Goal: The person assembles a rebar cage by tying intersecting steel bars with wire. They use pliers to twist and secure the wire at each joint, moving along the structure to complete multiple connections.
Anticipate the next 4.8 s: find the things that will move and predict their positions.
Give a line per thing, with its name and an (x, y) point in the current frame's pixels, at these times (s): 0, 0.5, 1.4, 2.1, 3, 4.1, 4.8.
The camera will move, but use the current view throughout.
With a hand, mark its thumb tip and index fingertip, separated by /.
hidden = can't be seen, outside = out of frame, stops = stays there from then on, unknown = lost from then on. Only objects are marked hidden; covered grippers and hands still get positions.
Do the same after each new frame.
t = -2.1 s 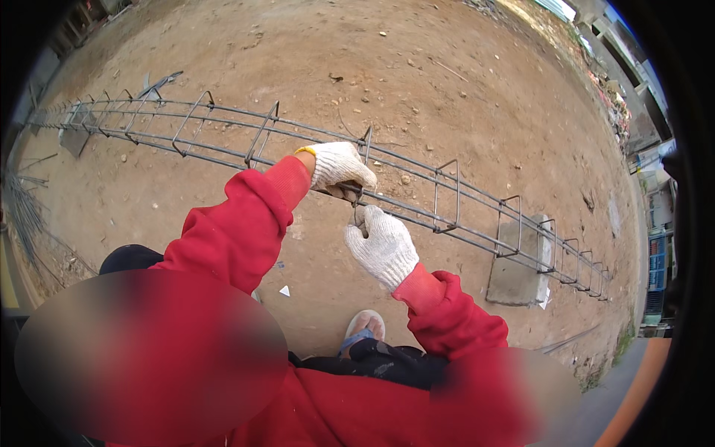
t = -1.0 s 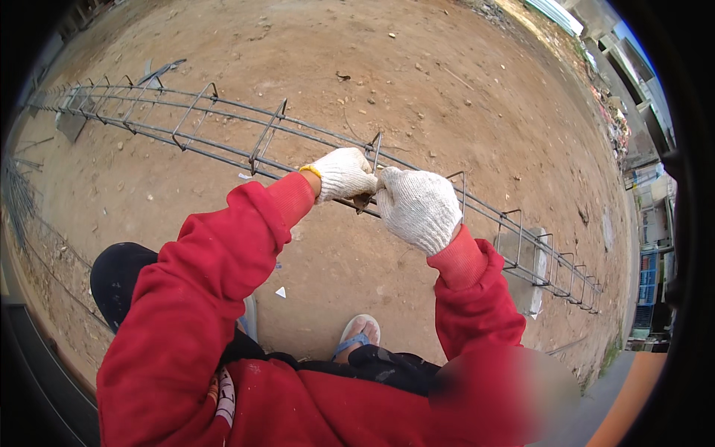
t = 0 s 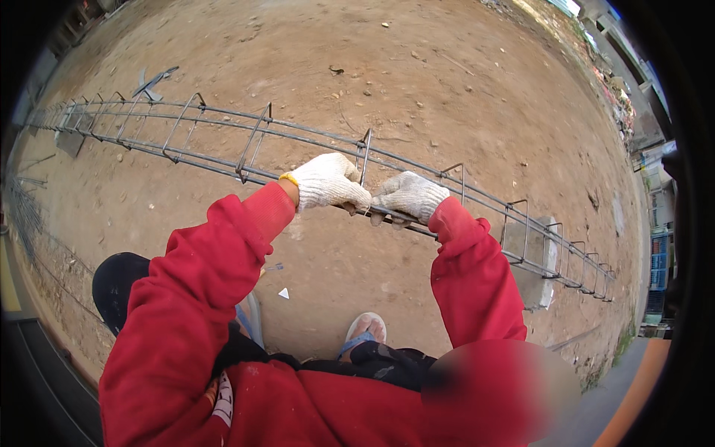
thin tie wire: (368, 209) (354, 208) (353, 210) (352, 199) (353, 180) (328, 195) (377, 205)
left hand: (370, 201)/(350, 204) (368, 200)/(347, 203) (367, 199)/(342, 196) (361, 192)/(351, 184) (347, 205)/(357, 198) (382, 200)/(340, 194) (437, 336)/(448, 288)
right hand: (372, 205)/(376, 215) (363, 249)/(377, 211) (356, 224)/(359, 216) (366, 215)/(362, 215) (360, 121)/(367, 109) (442, 328)/(456, 321) (505, 327)/(516, 327)

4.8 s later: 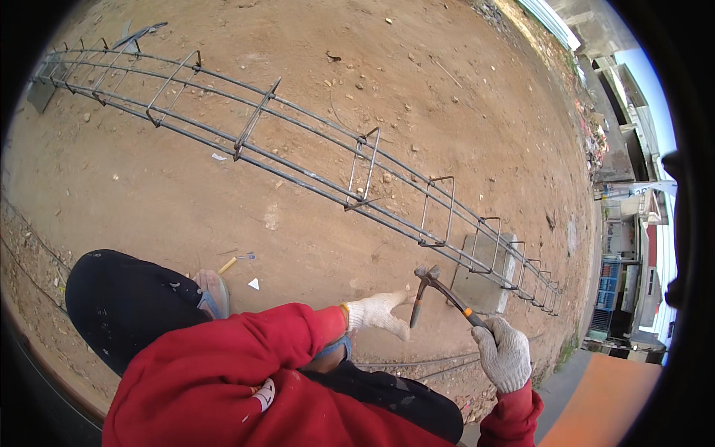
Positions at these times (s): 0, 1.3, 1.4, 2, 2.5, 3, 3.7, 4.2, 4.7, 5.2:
pliers with orange and black handles: (440, 293) (421, 251) (425, 254) (437, 256) (428, 249) (406, 248) (417, 261) (408, 253) (418, 259) (404, 253)
left hand: (409, 335)/(418, 289) (458, 303)/(492, 246) (456, 290)/(491, 254) (474, 238)/(478, 236) (458, 238)/(474, 227) (447, 247)/(457, 243) (442, 258)/(455, 256) (440, 247)/(446, 252) (436, 233)/(443, 247) (435, 243)/(432, 255)
right hand: (477, 332)/(486, 332) (452, 274)/(470, 285) (453, 268)/(461, 284) (468, 322)/(480, 308) (448, 348)/(459, 351) (414, 292)/(414, 342) (418, 357)/(455, 346) (406, 341)/(452, 322) (442, 339)/(470, 336) (403, 340)/(417, 365)

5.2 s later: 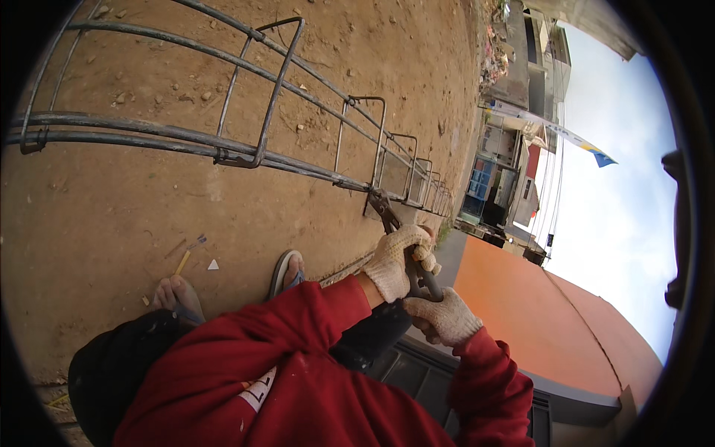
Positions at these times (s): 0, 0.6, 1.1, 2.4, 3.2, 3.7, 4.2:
pliers with orange and black handles: (402, 239) (394, 247) (392, 267) (297, 204) (429, 301) (433, 276) (437, 243)
left hand: (422, 227)/(421, 238) (390, 231)/(402, 254) (382, 255)/(404, 240) (327, 363)/(315, 310) (316, 434)/(309, 406) (552, 274)/(550, 238) (524, 122)/(497, 99)
right hand: (409, 305)/(412, 313) (396, 308)/(396, 319) (407, 302)/(424, 291) (323, 236)/(326, 227) (414, 320)/(418, 316) (420, 382)/(412, 387) (479, 258)/(467, 278)

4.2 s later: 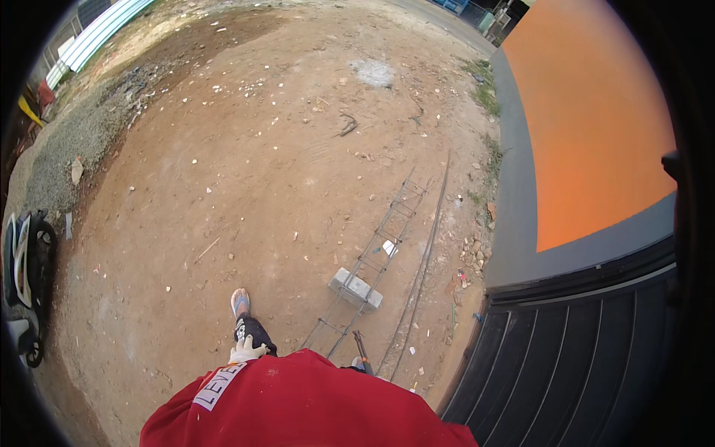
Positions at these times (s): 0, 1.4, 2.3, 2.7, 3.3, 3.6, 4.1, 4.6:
pliers with orange and black handles: (361, 349) (324, 221) (363, 218) (382, 194) (377, 204) stops
left hand: (269, 362)/(264, 345) (343, 171)/(334, 171) (368, 192)/(368, 194) (423, 160)/(425, 160) (410, 171)/(411, 174) (413, 170)/(413, 172) stops
right hand: (359, 367)/(372, 370) (325, 222)/(326, 234) (358, 218)/(366, 220) (393, 184)/(395, 188) (398, 182)/(400, 193) stops

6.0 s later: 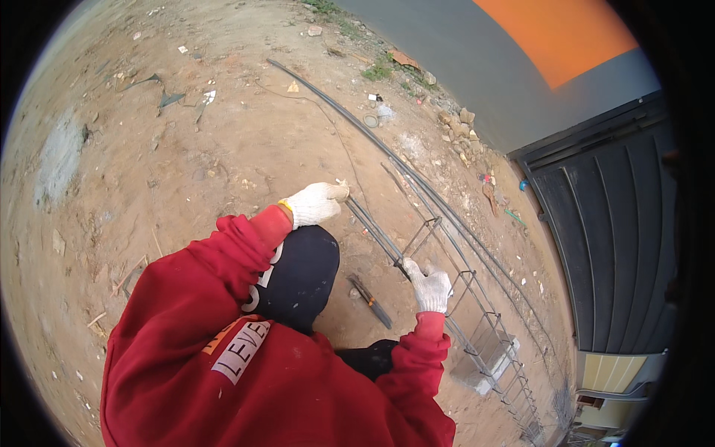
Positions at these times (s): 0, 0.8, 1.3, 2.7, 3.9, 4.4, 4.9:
thin tie wire: hidden hidden hidden hidden hidden (333, 304) (362, 315)
left hand: (336, 207)/(349, 195) (393, 261)/(393, 247) (399, 274)/(393, 262) stops
right hand: (404, 261)/(419, 278) (421, 279)/(420, 275) (373, 271)/(377, 271) (372, 291)/(377, 297) (336, 280)/(340, 268) (348, 317)/(351, 318) (365, 335)/(357, 334)

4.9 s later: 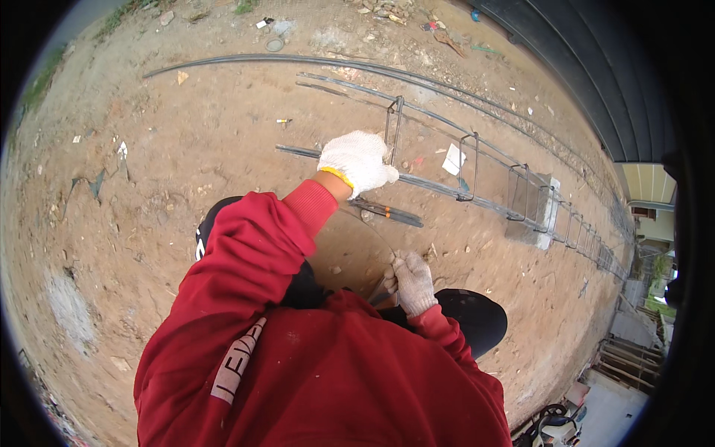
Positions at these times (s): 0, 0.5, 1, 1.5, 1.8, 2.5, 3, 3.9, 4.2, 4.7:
thin tie wire: (382, 238) (364, 196) (376, 203) (373, 184) (369, 186) (382, 163) (382, 166) (383, 182) (385, 189) (389, 195)
left hand: (394, 175)/(377, 164) (393, 138)/(368, 145) (376, 133)/(359, 145) (366, 160)/(363, 155) (376, 175)/(366, 163) (383, 178)/(372, 161) (383, 178)/(374, 160) stops
right hand: (396, 257)/(389, 260) (367, 239)/(362, 238) (366, 249)/(360, 246) (364, 207)/(361, 202) (361, 204)/(355, 199) (391, 143)/(397, 141) (391, 144)/(398, 141) (404, 203)/(399, 194) (408, 204)/(403, 190) (389, 187)/(403, 176)

